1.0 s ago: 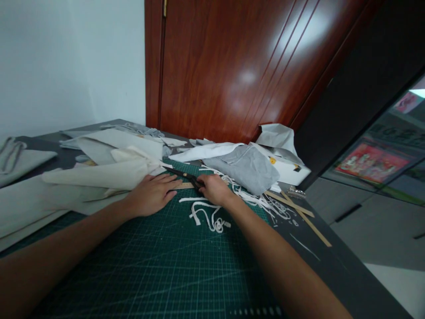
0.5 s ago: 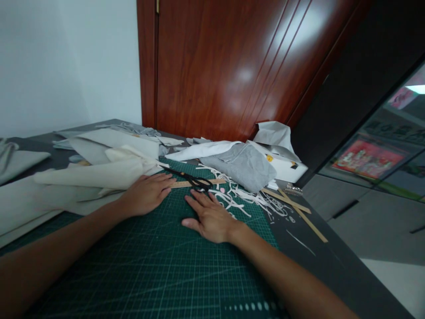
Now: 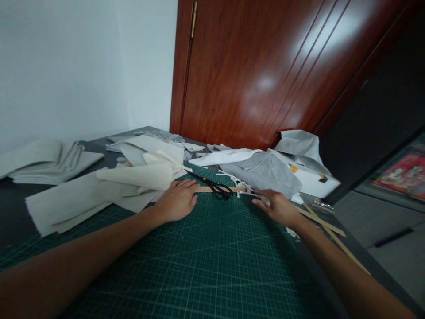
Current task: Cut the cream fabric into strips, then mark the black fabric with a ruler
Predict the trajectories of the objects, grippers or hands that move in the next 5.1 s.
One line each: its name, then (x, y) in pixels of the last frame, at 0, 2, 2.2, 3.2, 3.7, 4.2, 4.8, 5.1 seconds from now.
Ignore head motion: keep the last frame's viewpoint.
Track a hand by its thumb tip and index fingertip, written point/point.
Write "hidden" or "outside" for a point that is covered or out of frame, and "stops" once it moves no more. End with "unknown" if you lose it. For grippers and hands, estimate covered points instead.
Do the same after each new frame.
bunch of thin cream fabric trimmings: (259, 198) (284, 214) stops
white fabric piece: (224, 157) (254, 164) (246, 149) (188, 168) (188, 168) (215, 155) (214, 158) (214, 158)
light gray fabric piece: (266, 173) (261, 180) (256, 171) (215, 191) (215, 191) (237, 160) hidden hidden
black fabric panel with cream lining: hidden hidden hidden (194, 165) (230, 149) (251, 153) (303, 164) (291, 222)
left hand: (197, 196)/(201, 189) (205, 204)/(209, 196) (205, 203)/(209, 197) (203, 206)/(205, 200) (203, 203)/(210, 187) (219, 182)/(225, 167) (241, 158)/(248, 176) (257, 188)/(243, 183)
right hand: (253, 200)/(252, 194) (255, 159)/(258, 155) (250, 153)/(257, 149) (200, 167)/(201, 163) (240, 129)/(242, 130) unknown

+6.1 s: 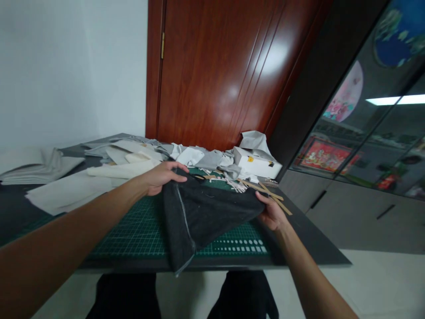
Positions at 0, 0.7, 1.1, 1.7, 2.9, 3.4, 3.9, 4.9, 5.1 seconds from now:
black fabric panel with cream lining: (207, 211) (205, 219) (201, 219) (211, 185) (201, 182) (194, 216) (199, 205) (197, 209) (196, 209)
left hand: (190, 177)/(188, 168) (185, 269)/(209, 224) unknown
right hand: (255, 192)/(255, 191) (252, 224)/(253, 210) (239, 228)/(230, 225) (251, 172)/(260, 165) (243, 191)/(240, 189) (246, 223)/(235, 217) (227, 222)/(221, 223) (233, 226)/(223, 232) (231, 226)/(220, 234)

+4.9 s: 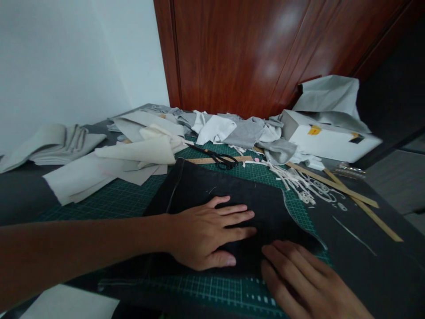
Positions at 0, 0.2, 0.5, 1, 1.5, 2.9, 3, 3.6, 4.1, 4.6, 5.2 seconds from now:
left hand: (237, 266)/(257, 234) (232, 268)/(257, 237) (246, 243)/(251, 235) (271, 235)/(280, 213) (270, 242)/(283, 222) (273, 264)/(293, 241) (273, 263)/(294, 242) (270, 263)/(279, 215) (264, 259)/(284, 218) (265, 261)/(283, 218) (275, 262)/(284, 219)
right hand: (287, 284)/(263, 271) (284, 289)/(257, 277) (271, 282)/(250, 265) (273, 195)/(271, 199) (251, 178)/(257, 188) (258, 183)/(264, 182) (256, 182)/(266, 178) (262, 186)/(264, 182) (245, 183)/(254, 188) (243, 183)/(238, 172) (251, 170)/(258, 171)

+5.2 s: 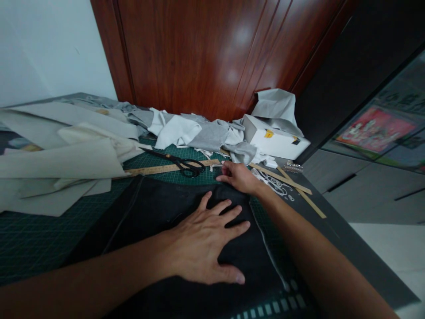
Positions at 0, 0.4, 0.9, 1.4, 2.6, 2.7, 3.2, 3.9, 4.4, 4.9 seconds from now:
black fabric panel with cream lining: (181, 241) (182, 243) (182, 244) (180, 247) (183, 245) (185, 244) (190, 235) (186, 238) (185, 236) (185, 235)
left hand: (248, 280)/(253, 226) (243, 253)/(253, 223) (243, 248)/(252, 224) (247, 224)/(237, 224) (250, 232)/(249, 195) (248, 231)/(249, 195) (234, 221)/(244, 192) (217, 194)/(224, 184) (236, 189)/(221, 192) (229, 181)/(228, 183)
right hand: (219, 177)/(225, 178) (234, 200)/(243, 199) (233, 196)/(232, 189) (239, 193)/(240, 192) (264, 268)/(276, 274) (263, 280)/(269, 281) (248, 288)/(257, 272) (264, 289)/(250, 269) (264, 287)/(251, 267) (268, 284)/(253, 269)

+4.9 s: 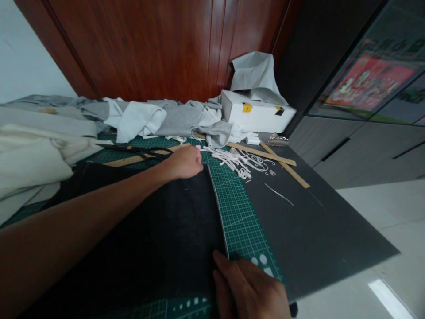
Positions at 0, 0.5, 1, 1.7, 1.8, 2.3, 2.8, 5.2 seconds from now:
black fabric panel with cream lining: (135, 233) (138, 228) (140, 224) (138, 223) (138, 223) (140, 221) (143, 218) (111, 228)
left hand: (199, 167)/(197, 169) (197, 163)/(204, 161) (206, 159)/(204, 161) (207, 162)/(203, 160) (207, 162)/(202, 160) (206, 160)/(205, 163) (204, 159)/(202, 164) unknown
right hand: (226, 269)/(212, 256) (225, 263)/(212, 250) (223, 256)/(210, 250) unknown

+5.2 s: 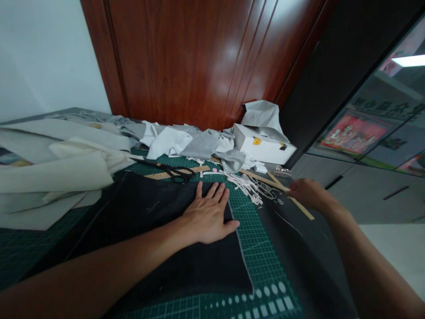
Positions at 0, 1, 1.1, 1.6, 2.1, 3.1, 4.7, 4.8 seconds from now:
wooden ruler: (166, 175) (175, 174) (177, 172) (182, 169) (175, 168) (199, 168) (228, 244) (227, 250)

